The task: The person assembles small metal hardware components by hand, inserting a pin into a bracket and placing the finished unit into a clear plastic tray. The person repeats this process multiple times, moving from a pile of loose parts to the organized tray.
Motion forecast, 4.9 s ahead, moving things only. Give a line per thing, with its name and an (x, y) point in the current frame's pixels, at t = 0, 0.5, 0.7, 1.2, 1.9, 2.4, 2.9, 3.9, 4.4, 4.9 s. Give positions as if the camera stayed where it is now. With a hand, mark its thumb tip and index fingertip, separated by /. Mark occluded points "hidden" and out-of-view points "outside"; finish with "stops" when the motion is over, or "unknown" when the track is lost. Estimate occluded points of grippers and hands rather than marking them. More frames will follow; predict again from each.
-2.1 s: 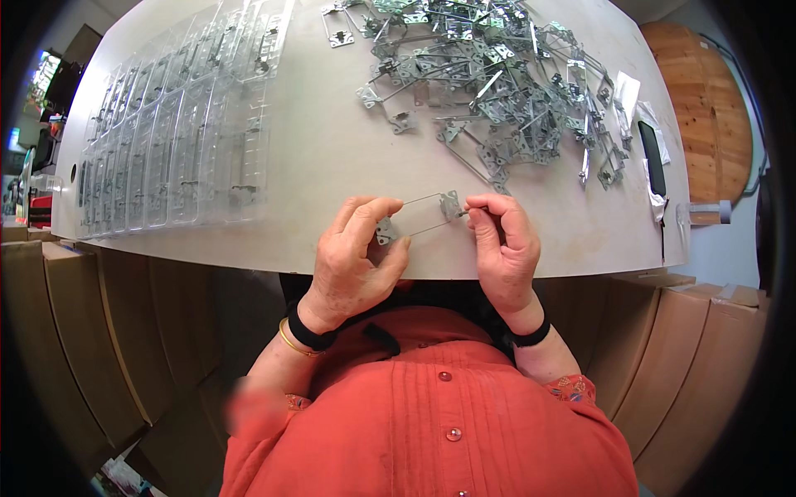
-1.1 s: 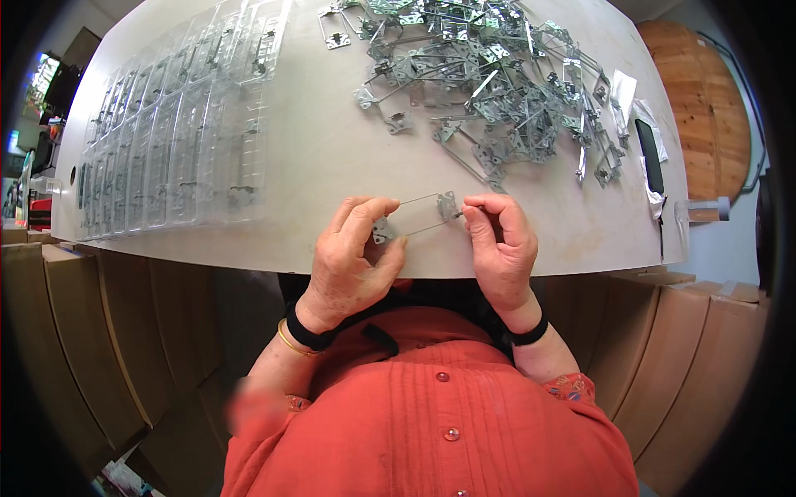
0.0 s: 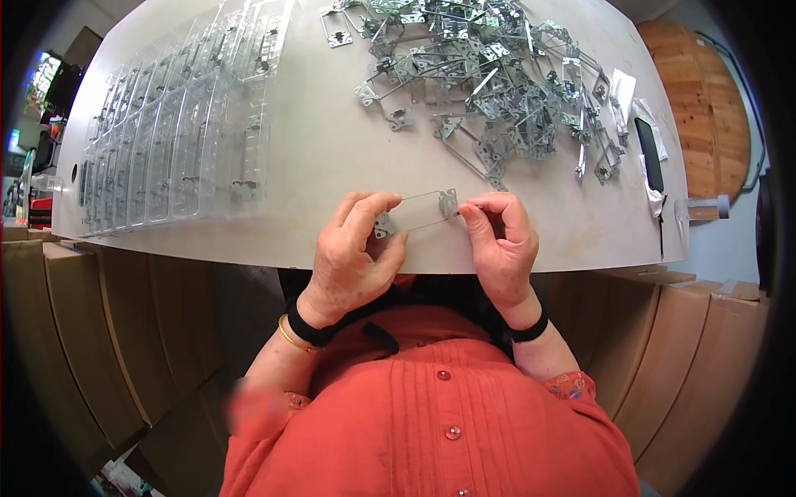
thin metal pin: (460, 211) (458, 214) (459, 213) (471, 206) (442, 227) (459, 213) (460, 207) (474, 207) stops
left hand: (393, 233)/(394, 198) (393, 233)/(394, 200) (393, 233)/(394, 200) (397, 237)/(405, 200) (405, 210)/(401, 178) (411, 203)/(408, 182) (437, 231)/(414, 181) (418, 232)/(410, 184) (425, 238)/(421, 198) (427, 240)/(425, 200)
right hand: (464, 209)/(473, 204) (463, 211)/(473, 208) (462, 210)/(474, 208) (470, 206)/(474, 201) (443, 227)/(453, 219) (464, 212)/(468, 209) (455, 211)/(457, 197) (469, 210)/(473, 200) stops

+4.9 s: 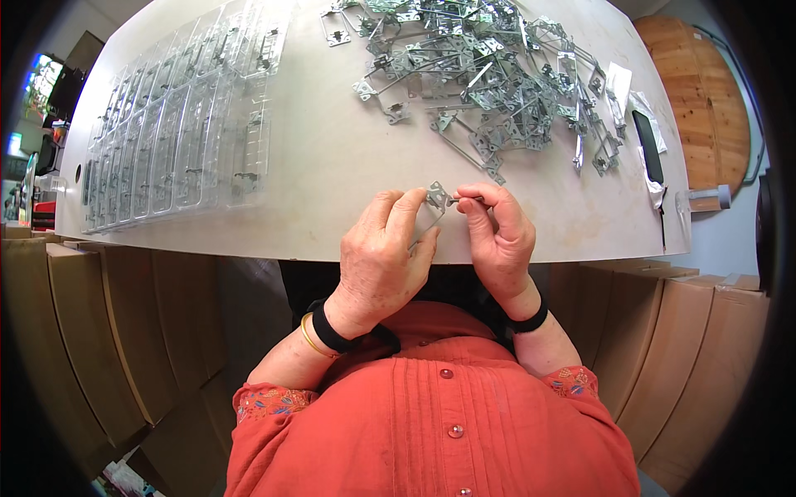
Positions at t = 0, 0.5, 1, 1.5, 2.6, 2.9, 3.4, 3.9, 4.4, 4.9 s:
metal frame bracket: (420, 217) (421, 217) (421, 217) (421, 218) (421, 218) (421, 218) (434, 228) stops
left hand: (426, 232)/(423, 191) (425, 232)/(422, 191) (423, 232)/(421, 191) (422, 230)/(421, 190) (422, 231)/(421, 191) (423, 230)/(422, 192) (435, 243)/(437, 207) (435, 244)/(437, 207) unknown

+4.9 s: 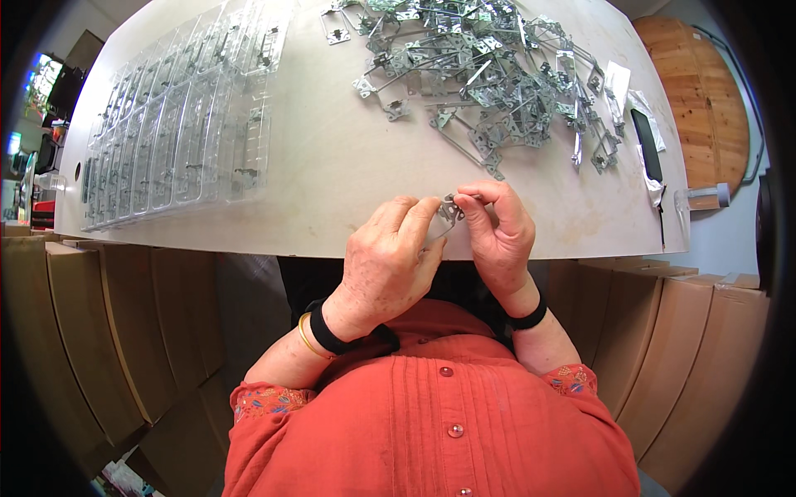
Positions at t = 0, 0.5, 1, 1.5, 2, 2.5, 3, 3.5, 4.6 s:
metal frame bracket: (434, 224) (434, 224) (435, 225) (435, 225) (435, 225) (435, 224) (436, 223) (436, 223) (435, 204)
thin metal pin: (470, 196) (470, 197) (469, 196) (469, 196) (470, 196) (470, 195) (470, 195) (470, 197) (491, 192)
right hand: (459, 200)/(465, 189) (457, 201)/(467, 192) (461, 199)/(465, 188) (461, 198)/(464, 189) (461, 197)/(463, 187) (459, 198)/(465, 187) (458, 199)/(465, 189) (461, 198)/(467, 191) (489, 193)/(489, 186)

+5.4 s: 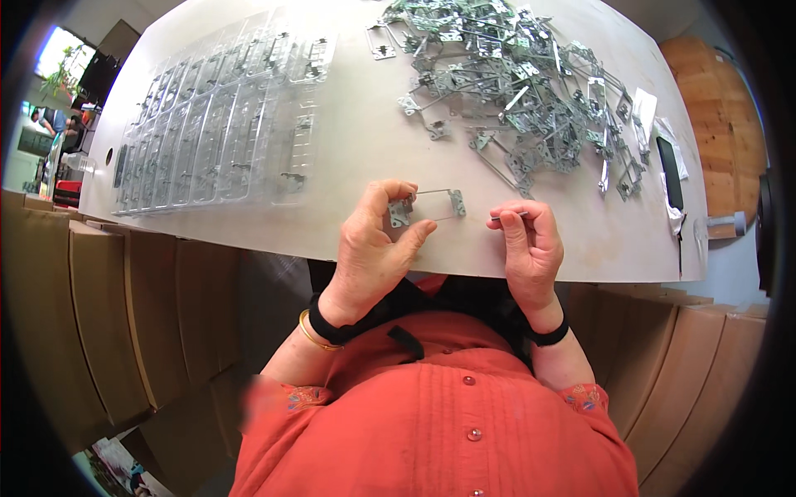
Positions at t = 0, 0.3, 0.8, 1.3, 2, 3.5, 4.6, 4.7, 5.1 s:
metal frame bracket: (428, 206) (430, 204) (439, 209) (446, 212) (384, 184) hidden hidden hidden hidden
left hand: (428, 228)/(411, 193) (421, 222)/(406, 195) (420, 217)/(416, 192) (414, 229)/(427, 214) (353, 217)/(358, 207) (190, 75)/(197, 73) (190, 86)/(198, 84) stops
right hand: (504, 217)/(506, 211) (511, 217)/(510, 215) (514, 214)/(512, 213) (515, 210)/(512, 211) (514, 204)/(514, 209) (494, 193)/(496, 199) stops

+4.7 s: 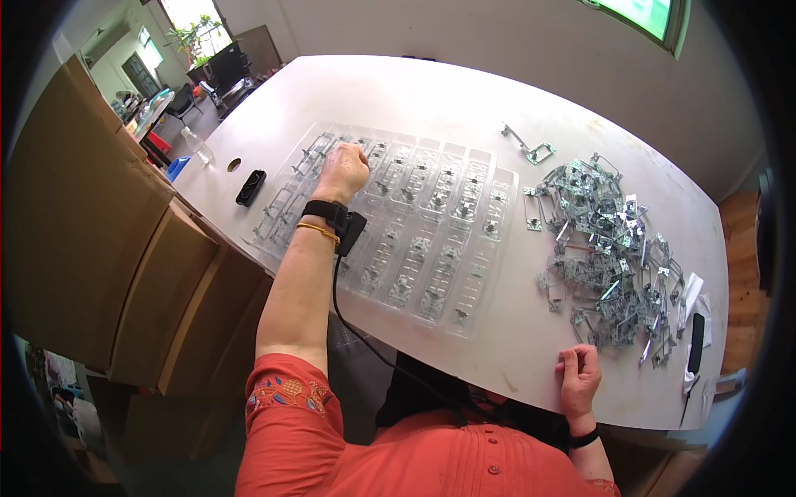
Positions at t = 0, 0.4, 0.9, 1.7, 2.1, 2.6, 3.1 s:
left hand: (359, 164)/(364, 165) (360, 169)/(366, 167) (359, 169)/(365, 169) (385, 170)/(386, 166) (512, 329)/(516, 319) (526, 345)/(527, 339) (526, 352)/(521, 352)

